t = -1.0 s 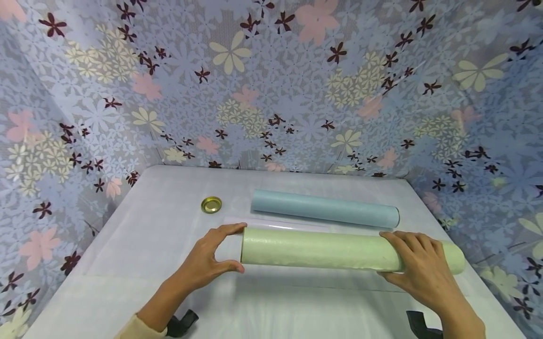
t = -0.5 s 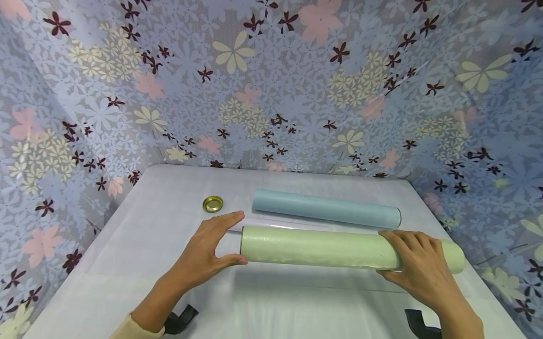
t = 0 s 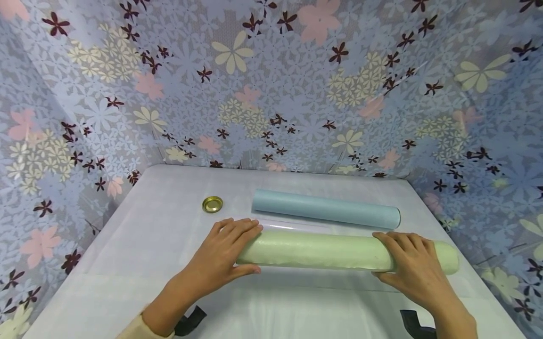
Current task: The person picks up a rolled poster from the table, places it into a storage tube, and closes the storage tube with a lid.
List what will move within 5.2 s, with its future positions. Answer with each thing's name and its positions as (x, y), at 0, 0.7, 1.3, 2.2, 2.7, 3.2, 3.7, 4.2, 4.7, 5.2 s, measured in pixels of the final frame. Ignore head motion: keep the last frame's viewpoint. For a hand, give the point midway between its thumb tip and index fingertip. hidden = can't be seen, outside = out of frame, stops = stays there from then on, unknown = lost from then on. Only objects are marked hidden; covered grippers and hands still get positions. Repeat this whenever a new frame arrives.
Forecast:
light green storage tube: (341, 251) (331, 257) (319, 269) (315, 275) stops
left hand: (268, 249) (263, 255) (254, 263) (249, 268) (250, 268) (251, 267) (251, 262) (248, 251) (245, 231) (253, 221)
right hand: (380, 255) (367, 259) (355, 269) (348, 276) (348, 276) (347, 276) (348, 270) (350, 263) (354, 245) (358, 218)

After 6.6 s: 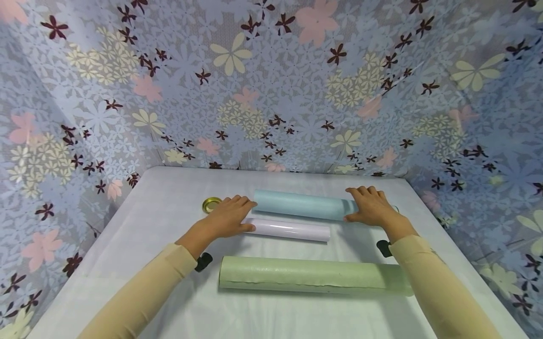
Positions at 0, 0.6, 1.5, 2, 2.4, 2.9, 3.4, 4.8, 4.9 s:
left hand: (263, 216) (267, 223) (269, 228) (269, 229) (268, 230) (269, 230) (269, 229) (264, 225) (264, 225)

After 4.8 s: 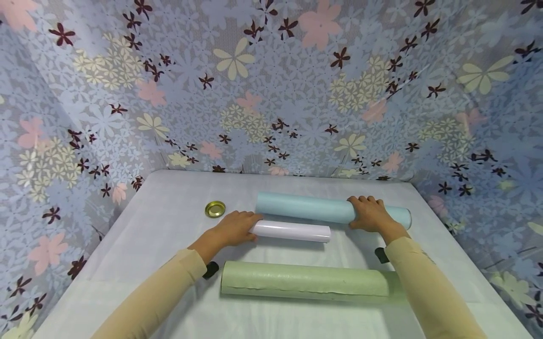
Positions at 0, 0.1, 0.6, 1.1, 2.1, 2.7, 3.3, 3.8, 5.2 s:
light blue storage tube: (333, 210) (334, 210) (340, 207) (346, 207) (357, 202) (370, 205) (384, 208) (391, 211) (401, 227)
rolled white poster: (274, 230) (273, 229) (272, 229) (269, 225) (249, 219) (237, 218) (223, 219) (212, 217) (197, 211)
left hand: (267, 229) (266, 229) (264, 228) (261, 225) (243, 219) (231, 219) (216, 219) (205, 217) (192, 212)
right hand: (354, 212) (355, 211) (362, 211) (367, 209) (379, 205) (394, 207) (407, 211) (417, 214) (429, 231)

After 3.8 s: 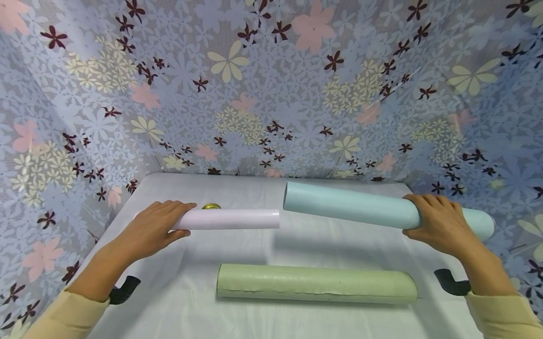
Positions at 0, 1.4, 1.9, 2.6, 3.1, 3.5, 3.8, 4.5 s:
light blue storage tube: (385, 211) (395, 227) (395, 228) (393, 229) (391, 228) (388, 227) (385, 227) (379, 225)
rolled white poster: (207, 219) (192, 214) (196, 214) (204, 215) (213, 216) (218, 216) (223, 217) (236, 219)
left hand: (200, 219) (187, 215) (191, 215) (198, 216) (204, 216) (209, 216) (213, 217) (225, 219)
right hand: (410, 214) (422, 231) (422, 232) (419, 232) (416, 230) (413, 229) (410, 229) (405, 227)

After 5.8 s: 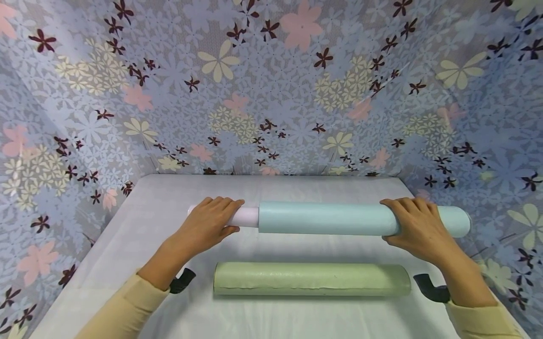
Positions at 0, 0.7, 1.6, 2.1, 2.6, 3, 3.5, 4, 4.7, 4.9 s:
left hand: (249, 217) (257, 216) (255, 217) (240, 216) (223, 213) (216, 214) (214, 214) (218, 215) (234, 217) (241, 218)

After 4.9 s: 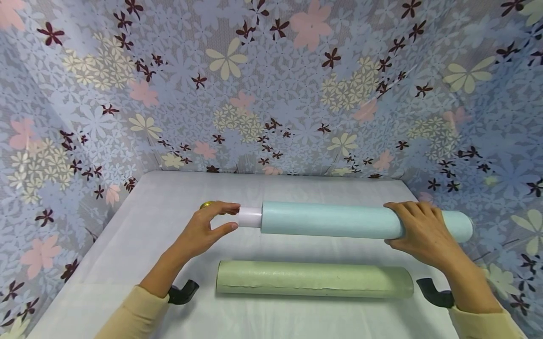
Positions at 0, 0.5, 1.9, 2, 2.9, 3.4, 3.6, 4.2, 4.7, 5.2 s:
left hand: (246, 216) (260, 218) (256, 216) (252, 215) (223, 202) (222, 203) (221, 203) stops

